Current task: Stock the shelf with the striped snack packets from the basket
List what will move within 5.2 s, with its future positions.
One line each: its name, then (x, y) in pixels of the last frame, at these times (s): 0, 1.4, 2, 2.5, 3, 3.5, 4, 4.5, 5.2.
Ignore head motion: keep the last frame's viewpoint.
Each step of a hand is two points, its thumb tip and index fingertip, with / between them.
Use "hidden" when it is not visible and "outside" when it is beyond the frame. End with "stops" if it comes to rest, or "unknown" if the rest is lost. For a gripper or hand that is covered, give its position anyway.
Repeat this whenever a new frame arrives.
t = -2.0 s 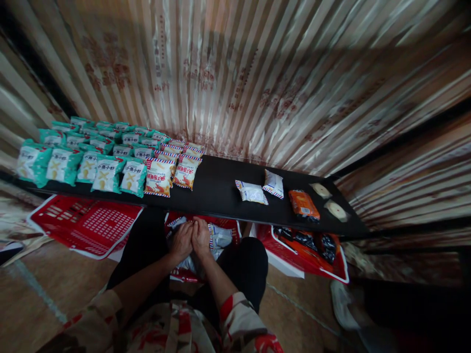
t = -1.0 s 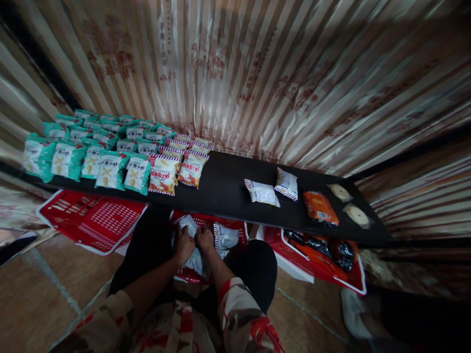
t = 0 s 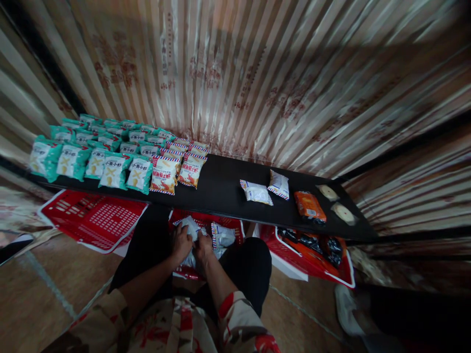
striped snack packet: (191, 228) (206, 240) (205, 244) (207, 248) (206, 246) (201, 241) (201, 235) (205, 232) (208, 225)
left hand: (187, 236)/(188, 227) (197, 245)/(204, 234) (194, 253)/(201, 243) (201, 266)/(205, 243) (200, 258)/(203, 241) (200, 245)/(201, 232) (205, 233)/(199, 228) (207, 220)/(205, 218) (208, 213)/(207, 209)

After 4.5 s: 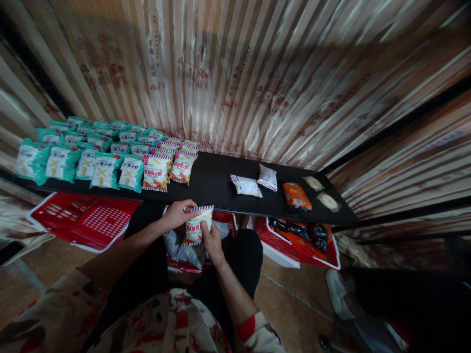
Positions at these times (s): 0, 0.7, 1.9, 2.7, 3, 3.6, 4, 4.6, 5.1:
striped snack packet: (197, 225) (200, 217) (197, 200) (191, 192) (190, 187) (188, 180) (186, 177) (183, 176) (182, 175)
left hand: (199, 212)/(197, 211) (200, 206)/(199, 203) (189, 210)/(189, 203) (181, 200)/(180, 192) (178, 195)/(177, 186) (181, 202)/(180, 187) (180, 201)/(179, 185) (179, 201)/(178, 184) (179, 199)/(177, 182)
right hand: (203, 222)/(200, 220) (209, 213)/(204, 211) (202, 201)/(199, 201) (190, 198)/(190, 196) (188, 193)/(188, 191) (187, 186)/(187, 185) (185, 184)/(186, 183) (183, 183)/(194, 174) (183, 176)/(190, 169)

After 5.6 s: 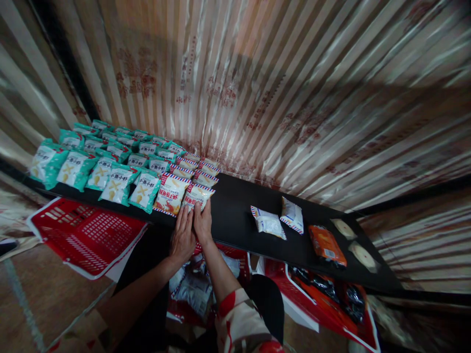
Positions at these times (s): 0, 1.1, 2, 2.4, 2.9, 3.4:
striped snack packet: (194, 293) (194, 293) (199, 300) (200, 300) (200, 299) (203, 298)
left hand: (190, 230)/(192, 211) (198, 248)/(200, 228) (198, 300)/(203, 281) (196, 301)/(200, 281) (198, 301)/(200, 280) (201, 296)/(203, 277)
right hand: (199, 203)/(206, 195) (203, 222)/(208, 213) (218, 284)/(214, 279) (214, 286)/(212, 280) unknown

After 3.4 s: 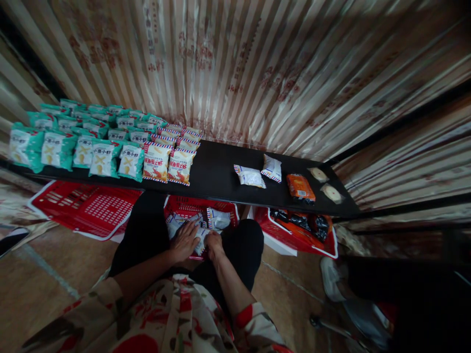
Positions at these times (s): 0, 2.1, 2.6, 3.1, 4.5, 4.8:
striped snack packet: (200, 239) (202, 238) (203, 237) (200, 234) (201, 217) (204, 212)
left hand: (198, 239)/(199, 227) (195, 260)/(205, 230) (198, 251)/(206, 229) (197, 237)/(201, 223) (201, 208)/(200, 207) (203, 202)/(202, 201)

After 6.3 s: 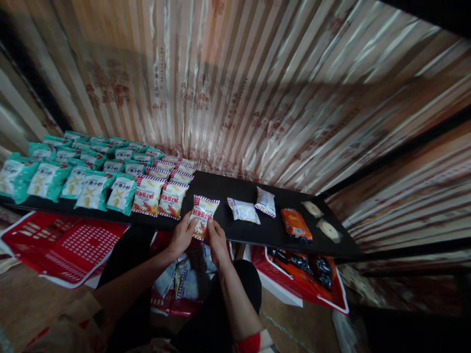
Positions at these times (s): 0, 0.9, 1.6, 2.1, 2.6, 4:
striped snack packet: (202, 216) (207, 197) (207, 183) (206, 176) (204, 172) (202, 171)
left hand: (195, 219)/(194, 213) (199, 199)/(197, 196) (200, 195)/(200, 184) (201, 190)/(202, 180) (201, 186)/(202, 178) (200, 184)/(200, 176)
right hand: (210, 220)/(203, 218) (211, 202)/(208, 203) (211, 188)/(208, 190) (210, 180)/(207, 184) (209, 176)/(207, 179) (207, 177)/(209, 174)

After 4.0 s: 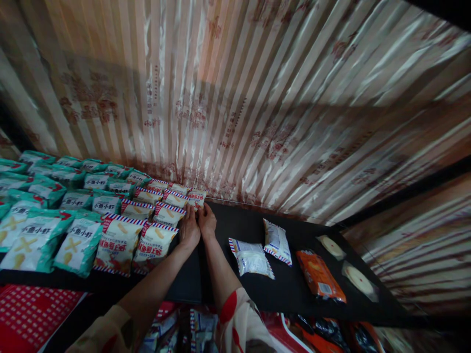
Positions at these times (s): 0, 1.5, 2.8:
striped snack packet: hidden outside (202, 325)
left hand: (193, 218)/(193, 207) (194, 298)/(200, 283) (192, 334)/(194, 323)
right hand: (202, 209)/(203, 204) (202, 284)/(196, 275) (207, 342)/(211, 321)

